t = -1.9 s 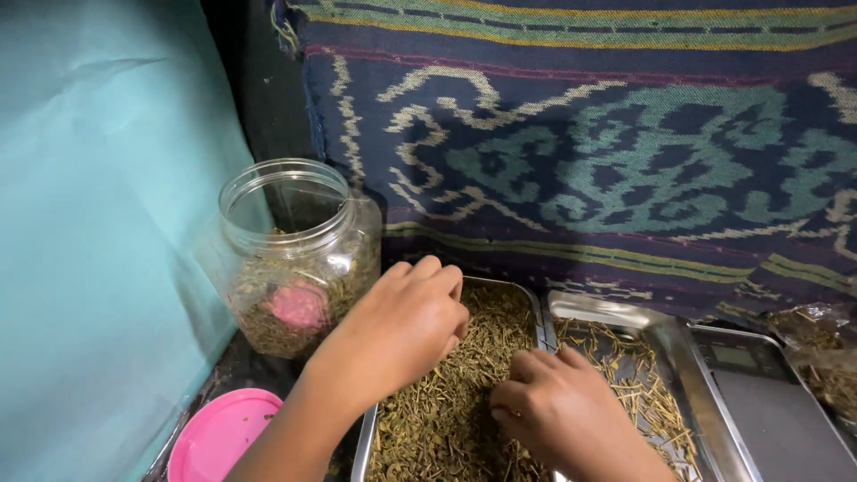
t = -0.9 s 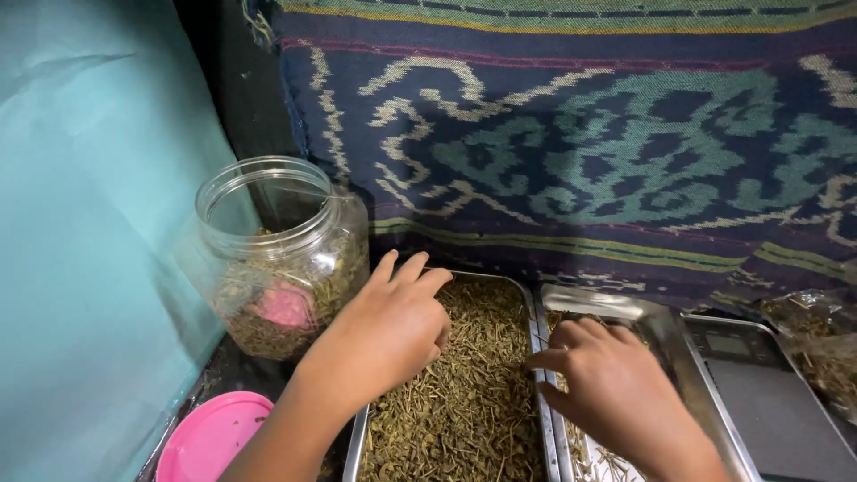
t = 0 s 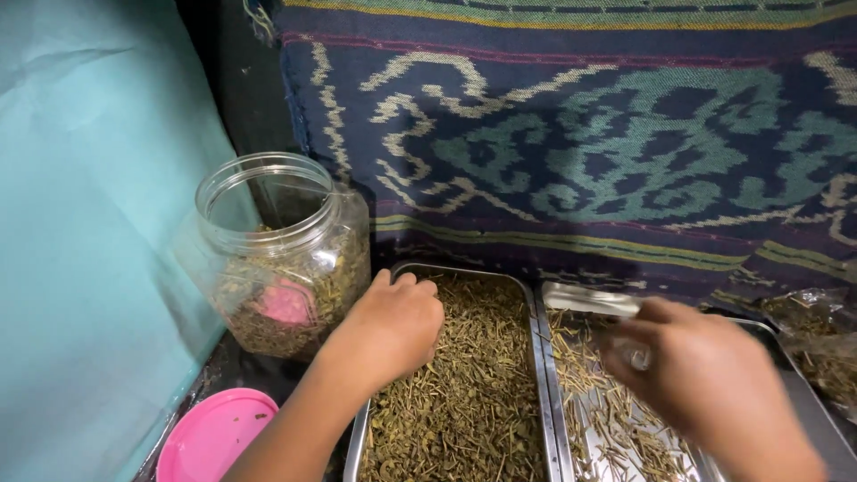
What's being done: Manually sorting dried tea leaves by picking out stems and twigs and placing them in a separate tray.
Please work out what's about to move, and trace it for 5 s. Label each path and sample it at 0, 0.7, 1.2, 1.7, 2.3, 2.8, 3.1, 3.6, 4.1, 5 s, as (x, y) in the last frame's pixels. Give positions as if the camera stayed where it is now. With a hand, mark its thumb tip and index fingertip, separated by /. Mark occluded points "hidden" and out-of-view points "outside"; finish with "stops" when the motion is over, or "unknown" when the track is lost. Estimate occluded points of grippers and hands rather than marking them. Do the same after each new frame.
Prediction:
thin dried tea stem: hidden hidden hidden hidden hidden (516, 365) (525, 371) (622, 326) hidden hidden
left hand: (423, 348)/(417, 352) (436, 371)/(417, 369) (417, 344)/(421, 361) (397, 324)/(407, 341) (411, 326)/(419, 347) (495, 357)/(479, 369) (521, 372)/(504, 364) (444, 369)/(420, 361) (406, 325)/(411, 345) (404, 325)/(423, 346)
right hand: (598, 358)/(602, 340) (492, 419)/(489, 391) (501, 409)/(511, 403) (625, 358)/(633, 347) (536, 398)/(547, 357) (521, 389)/(529, 356) (522, 388)/(535, 376) (629, 339)/(641, 318) (566, 379)/(578, 342) (481, 440)/(471, 400)

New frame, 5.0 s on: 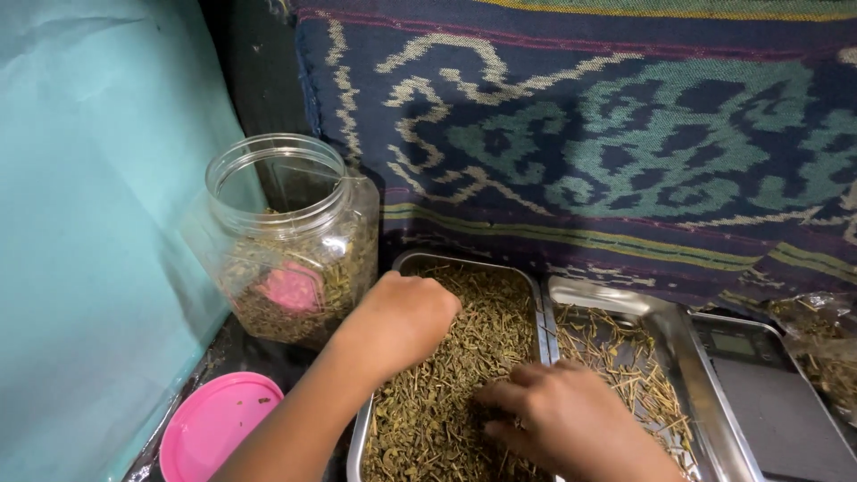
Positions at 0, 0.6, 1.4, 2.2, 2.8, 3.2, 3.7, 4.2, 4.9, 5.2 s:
left hand: (412, 314)/(430, 335) (427, 323)/(468, 337) (444, 364)/(463, 361) (458, 356)/(456, 365) (438, 376)/(436, 376) (436, 364)/(439, 379) (440, 355)/(437, 373) (454, 365)/(453, 380) (466, 369)/(463, 381) (469, 274)/(465, 267)
right hand: (486, 431)/(477, 391) (506, 433)/(475, 397) (500, 422)/(480, 395) (483, 425)/(471, 353) (495, 427)/(492, 408) (487, 431)/(485, 404) (492, 436)/(486, 397) (495, 435)/(486, 396) (496, 437)/(490, 386) (493, 438)/(488, 387)

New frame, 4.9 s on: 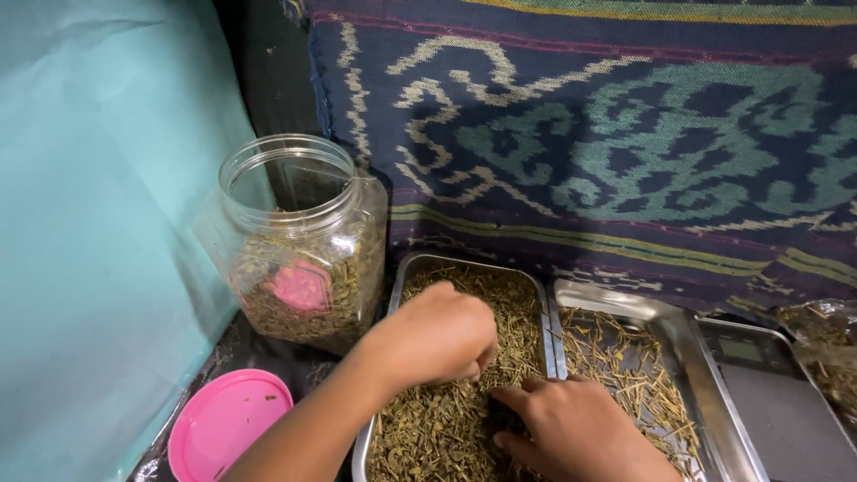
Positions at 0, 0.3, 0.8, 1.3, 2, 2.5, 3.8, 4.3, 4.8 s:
left hand: (469, 368)/(466, 380) (473, 273)/(470, 266) (313, 148)/(320, 156) (315, 165)/(316, 183) (437, 330)/(436, 347) (468, 339)/(464, 370) (456, 354)/(420, 356) (462, 359)/(422, 358) (468, 355)/(438, 345)
right hand: (498, 437)/(493, 387) (495, 438)/(491, 388) (495, 442)/(489, 389) (491, 444)/(489, 390) (493, 450)/(493, 397) (531, 412)/(529, 370) (530, 417)/(509, 393) (483, 429)/(492, 419) (468, 416)/(445, 386)

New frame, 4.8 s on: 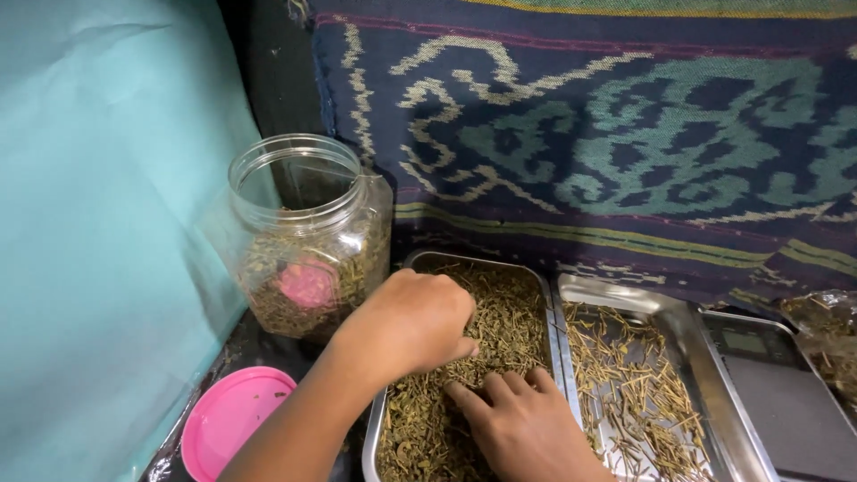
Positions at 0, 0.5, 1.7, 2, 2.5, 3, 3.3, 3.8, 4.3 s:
left hand: (475, 351)/(445, 342) (474, 352)/(449, 333) (477, 356)/(467, 323) (478, 353)/(470, 318) (478, 352)/(475, 311) (476, 352)/(466, 315) (460, 347)/(436, 341) (458, 344)/(436, 341) (447, 314)/(440, 321)
right hand: (476, 412)/(453, 382) (474, 411)/(481, 398) (526, 394)/(513, 394) (605, 378)/(569, 333) (490, 411)/(495, 391) (540, 394)/(538, 387) (623, 363)/(627, 360) (554, 392)/(561, 354) (416, 422)/(389, 392)

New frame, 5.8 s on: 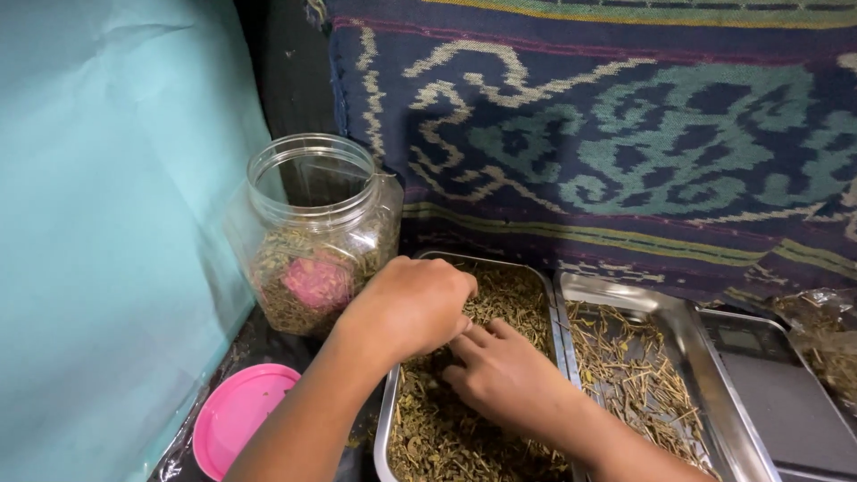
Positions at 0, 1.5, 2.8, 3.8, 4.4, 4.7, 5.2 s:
left hand: (462, 316)/(454, 314) (545, 373)/(522, 353) (479, 258)/(485, 230) (474, 344)/(490, 327) (475, 341)/(477, 335) (479, 343)/(486, 324) (484, 346)/(487, 322)
right hand: (460, 382)/(461, 377) (558, 371)/(564, 351) (550, 408)/(552, 407) (555, 378)/(526, 345) (497, 402)/(489, 371) (499, 408)/(496, 395) (520, 412)/(472, 375)

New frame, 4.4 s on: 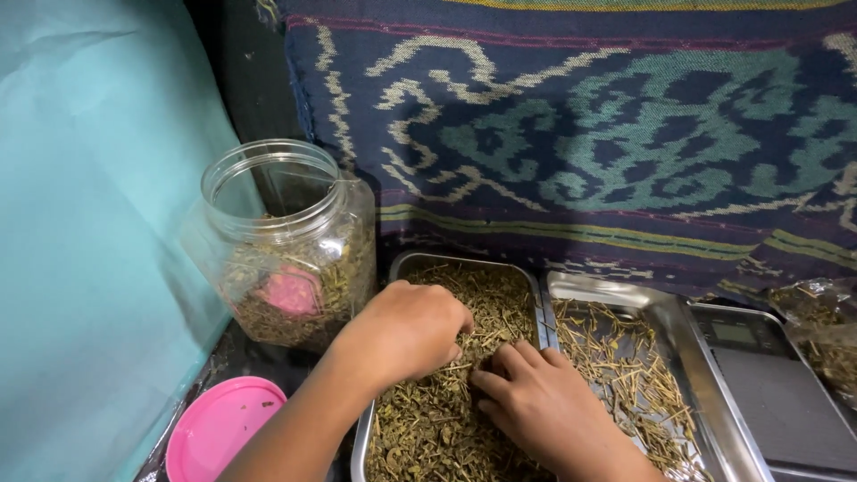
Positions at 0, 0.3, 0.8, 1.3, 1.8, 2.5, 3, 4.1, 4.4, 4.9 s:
left hand: (454, 347)/(457, 340) (458, 349)/(467, 328) (463, 352)/(468, 326) (466, 355)/(468, 328) (469, 356)/(472, 319) (468, 353)/(473, 315) (466, 355)/(472, 322) (455, 345)/(459, 338) (460, 346)/(477, 334) (414, 313)/(426, 344)
right hand: (482, 406)/(473, 375) (484, 413)/(481, 399) (505, 417)/(456, 380) (505, 445)/(479, 420) (521, 383)/(506, 330) (508, 421)/(473, 380) (540, 388)/(495, 357) (531, 415)/(461, 376) (549, 387)/(493, 358) (547, 362)/(520, 338)

